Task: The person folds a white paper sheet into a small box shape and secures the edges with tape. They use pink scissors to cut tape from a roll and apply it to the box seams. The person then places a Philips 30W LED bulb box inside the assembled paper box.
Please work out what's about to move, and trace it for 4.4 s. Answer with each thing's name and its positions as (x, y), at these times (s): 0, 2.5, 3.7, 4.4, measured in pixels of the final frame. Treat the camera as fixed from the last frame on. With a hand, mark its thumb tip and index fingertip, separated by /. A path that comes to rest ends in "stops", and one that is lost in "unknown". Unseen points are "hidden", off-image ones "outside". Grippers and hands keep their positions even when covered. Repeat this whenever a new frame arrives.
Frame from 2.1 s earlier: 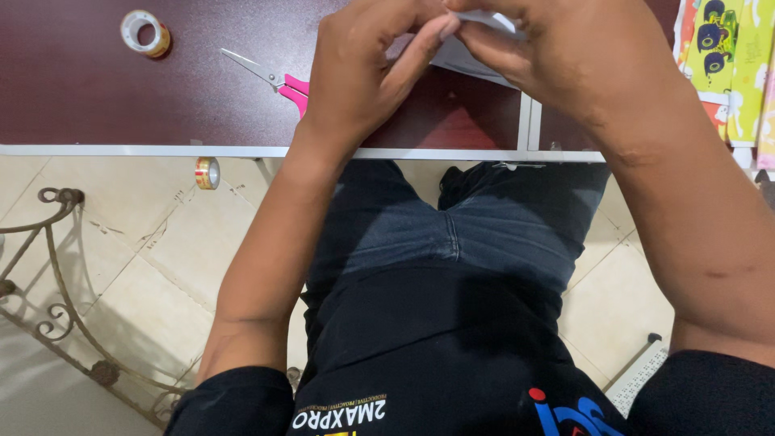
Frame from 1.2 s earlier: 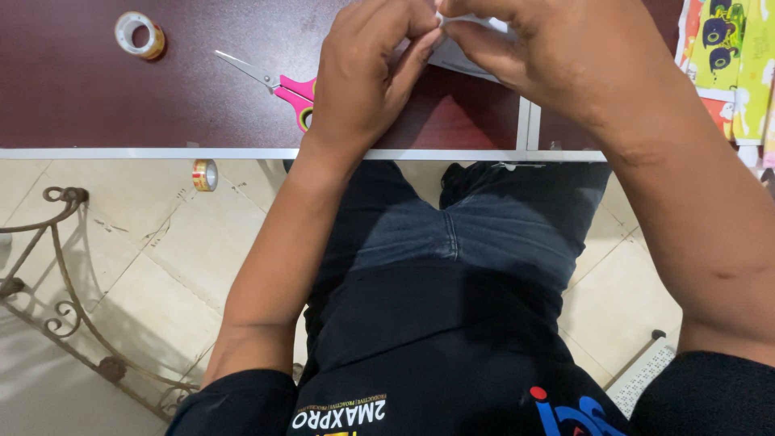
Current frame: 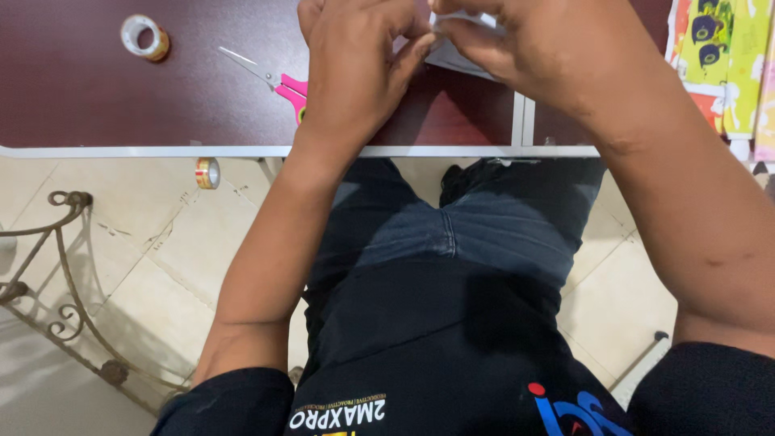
pink scissors: (282, 86) (282, 86) (303, 132) (283, 214)
small yellow tape roll: (207, 173) (207, 173) (204, 202) (202, 206)
white paper-wrapped box: (460, 51) (483, 50) (397, 70) (397, 70)
left hand: (425, 53)/(414, 45) (389, 39)/(397, 26) (214, 201)/(220, 203) (212, 208)/(218, 213)
right hand: (458, 37)/(456, 17) (479, 23)/(480, 2) (340, 150)/(360, 128) (328, 230)/(352, 239)

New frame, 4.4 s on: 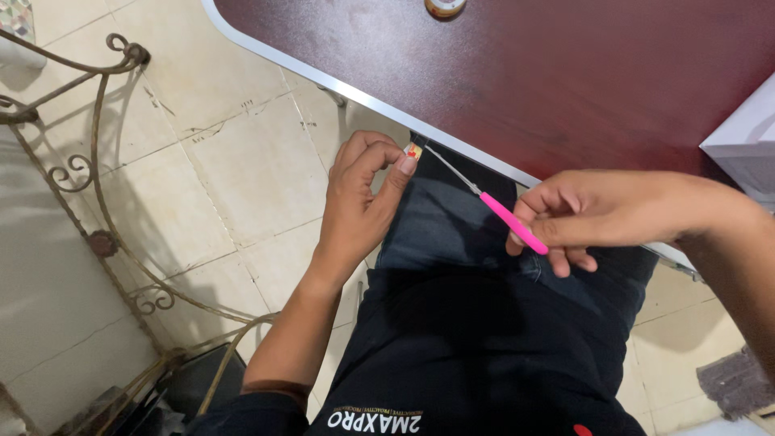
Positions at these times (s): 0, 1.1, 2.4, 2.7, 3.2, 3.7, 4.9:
pink scissors: (489, 201) (475, 194) (586, 41) stops
small yellow tape roll: (412, 153) (413, 170) (466, 164) (467, 163) (462, 166) (441, 154) (495, 159)
left hand: (415, 159)/(408, 163) (415, 176)/(406, 179) (466, 183)/(450, 173) (469, 183)/(456, 173) (465, 181)/(450, 176) (439, 163)/(430, 164) (413, 130)/(409, 141)
right hand: (521, 237)/(521, 251) (508, 220)/(527, 235) (526, 137)/(534, 90) (476, 163)/(476, 106) (474, 162)/(465, 109) (460, 124)/(461, 83) (645, 222)/(671, 214)

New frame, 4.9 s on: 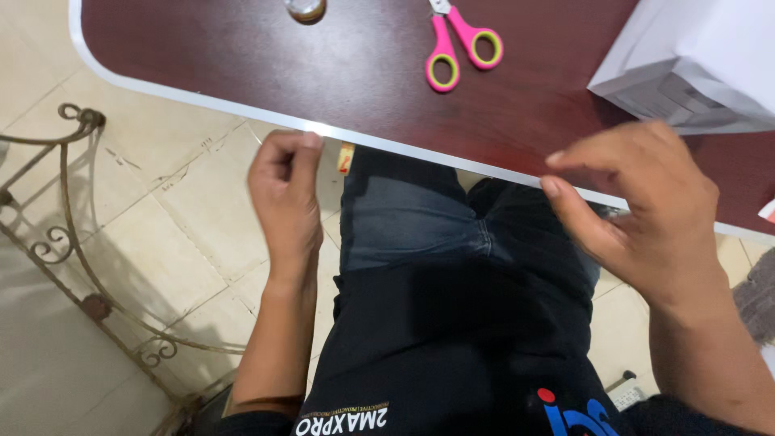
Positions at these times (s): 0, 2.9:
white paper-wrapped box: (690, 67) (644, 62)
left hand: (318, 137)/(317, 148) (630, 31)/(602, 29)
right hand: (541, 176)/(558, 163) (746, 45)/(708, 41)

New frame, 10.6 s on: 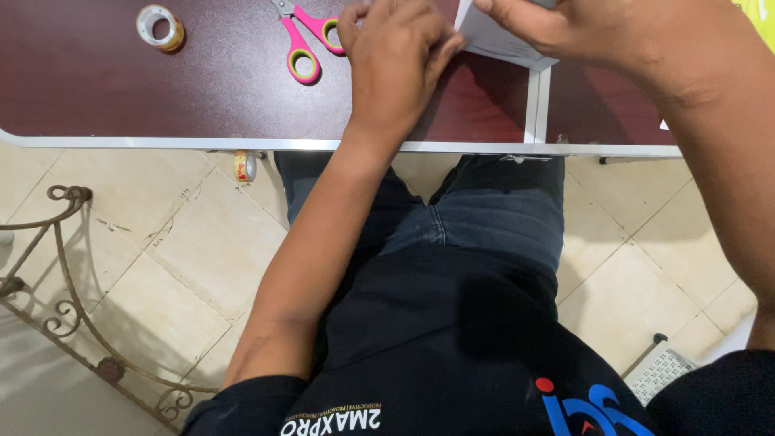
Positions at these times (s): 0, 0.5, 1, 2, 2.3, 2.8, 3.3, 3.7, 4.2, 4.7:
white paper-wrapped box: hidden hidden (545, 6) (542, 3) (559, 2) (574, 1) outside outside outside outside
left hand: (465, 31)/(448, 30) (463, 43)/(449, 41) (467, 56)/(463, 9) outside outside outside outside (556, 7)/outside outside unknown

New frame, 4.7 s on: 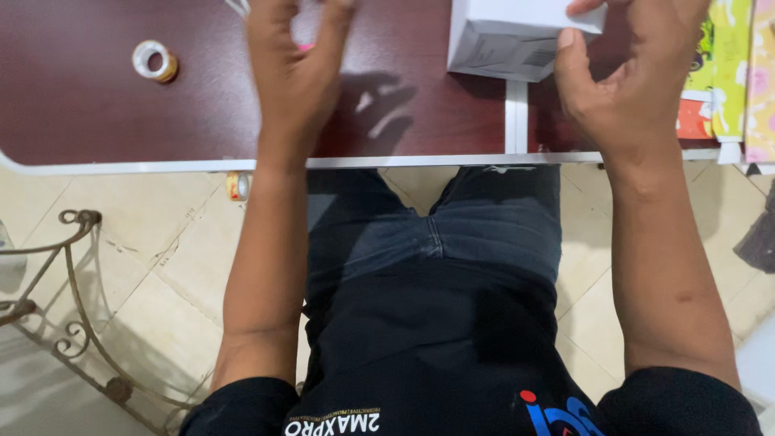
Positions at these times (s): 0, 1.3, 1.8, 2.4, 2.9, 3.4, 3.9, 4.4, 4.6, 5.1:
pink scissors: (303, 48) (287, 95) (302, 166) (253, 187) (223, 188) (243, 129) (190, 90) stops
small yellow tape roll: (237, 185) (242, 194) (242, 191) (239, 189) (244, 188) (251, 195) (264, 191) stops
right hand: (582, 55)/(590, 37) (335, 117)/(359, 84) (367, 175)/(372, 185) (317, 194)/(355, 205) (296, 194)/(332, 202) (330, 153)/(361, 146) (301, 95)/(318, 67) (242, 182)/(237, 143) (248, 180)/(239, 145) (248, 171)/(242, 141)

